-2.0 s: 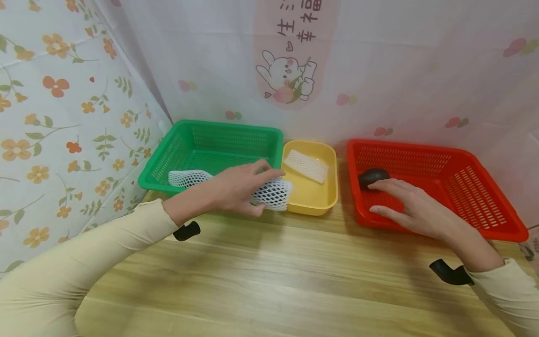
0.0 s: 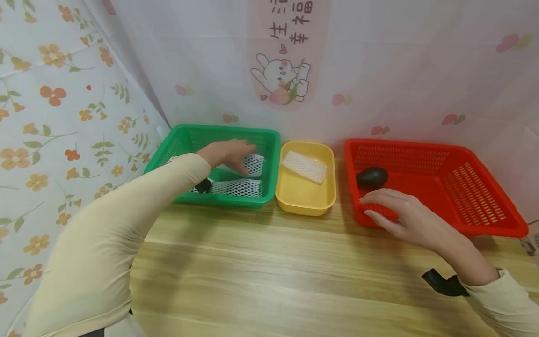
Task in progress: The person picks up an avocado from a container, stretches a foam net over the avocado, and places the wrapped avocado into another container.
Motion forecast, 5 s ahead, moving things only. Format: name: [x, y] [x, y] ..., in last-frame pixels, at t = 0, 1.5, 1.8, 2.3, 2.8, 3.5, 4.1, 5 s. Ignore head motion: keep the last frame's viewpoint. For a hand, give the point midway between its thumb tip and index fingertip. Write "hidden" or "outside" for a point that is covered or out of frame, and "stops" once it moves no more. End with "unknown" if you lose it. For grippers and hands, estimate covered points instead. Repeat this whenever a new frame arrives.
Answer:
left hand: [255, 164] [279, 186] [285, 201] [293, 207] stops
right hand: [370, 215] [370, 218] [371, 218] [375, 216] [391, 192] [379, 174] [371, 183] [373, 180]

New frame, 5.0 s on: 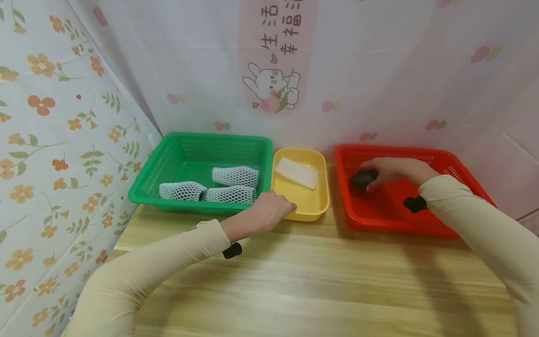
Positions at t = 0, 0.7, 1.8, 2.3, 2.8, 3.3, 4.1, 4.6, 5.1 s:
dark green avocado: [364, 179] [370, 171] [338, 213] [328, 262] stops
white foam net sleeve: [296, 173] [296, 173] [296, 173] [296, 173] [296, 173] [296, 173] [296, 173] [296, 173] [311, 181]
left hand: [286, 212] [286, 212] [286, 213] [287, 213] [287, 212] [300, 208] [306, 179] [310, 172] [314, 173]
right hand: [364, 184] [370, 177] [340, 220] [333, 267] stops

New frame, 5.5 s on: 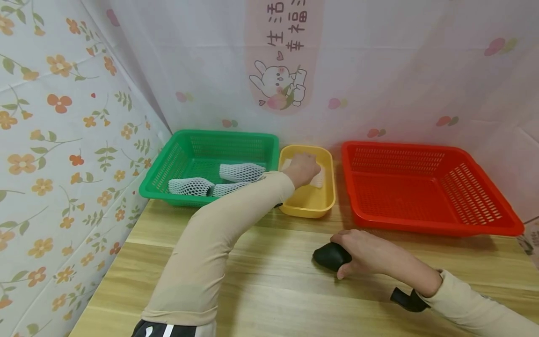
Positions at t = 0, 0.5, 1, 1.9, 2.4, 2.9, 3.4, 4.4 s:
white foam net sleeve: [312, 177] [311, 184] [317, 180] [306, 195] [284, 223] [280, 248] [282, 253] [284, 252]
left hand: [313, 174] [315, 175] [314, 169] [298, 195] [280, 223] [292, 241] [293, 250] [296, 246]

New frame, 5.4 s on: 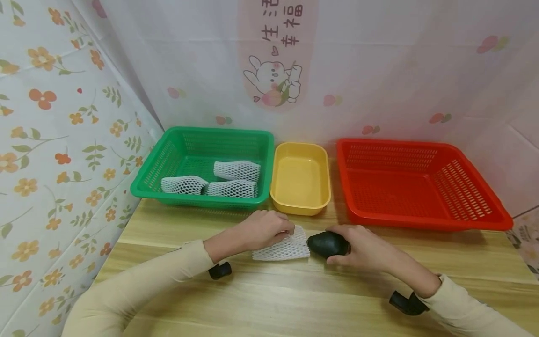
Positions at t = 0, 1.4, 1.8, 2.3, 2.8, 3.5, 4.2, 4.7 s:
dark green avocado: [328, 244] [316, 242] [312, 242] [310, 242] [308, 242] [305, 239] [302, 237] [298, 241]
white foam net sleeve: [283, 247] [288, 249] [291, 247] [292, 247] [294, 246] [295, 244] [296, 243] [300, 244]
left hand: [292, 238] [300, 239] [301, 238] [301, 238] [303, 237] [302, 236] [302, 236] [308, 238]
right hand: [329, 247] [318, 244] [312, 245] stops

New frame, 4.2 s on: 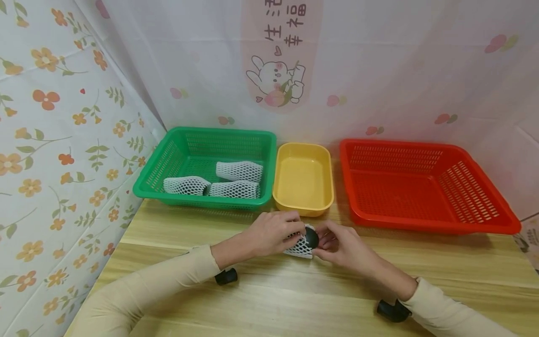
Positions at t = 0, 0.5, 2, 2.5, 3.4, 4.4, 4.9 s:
dark green avocado: [305, 239] [300, 243] [291, 239] [291, 239] [282, 244] [209, 162] [199, 153]
white foam net sleeve: [298, 245] [302, 245] [293, 240] [295, 240] [284, 245] [213, 162] [203, 153]
left hand: [305, 238] [311, 240] [292, 238] [301, 239] [289, 243] [216, 162] [204, 153]
right hand: [316, 246] [314, 244] [331, 244] [329, 246] [333, 243] [338, 251] [341, 251]

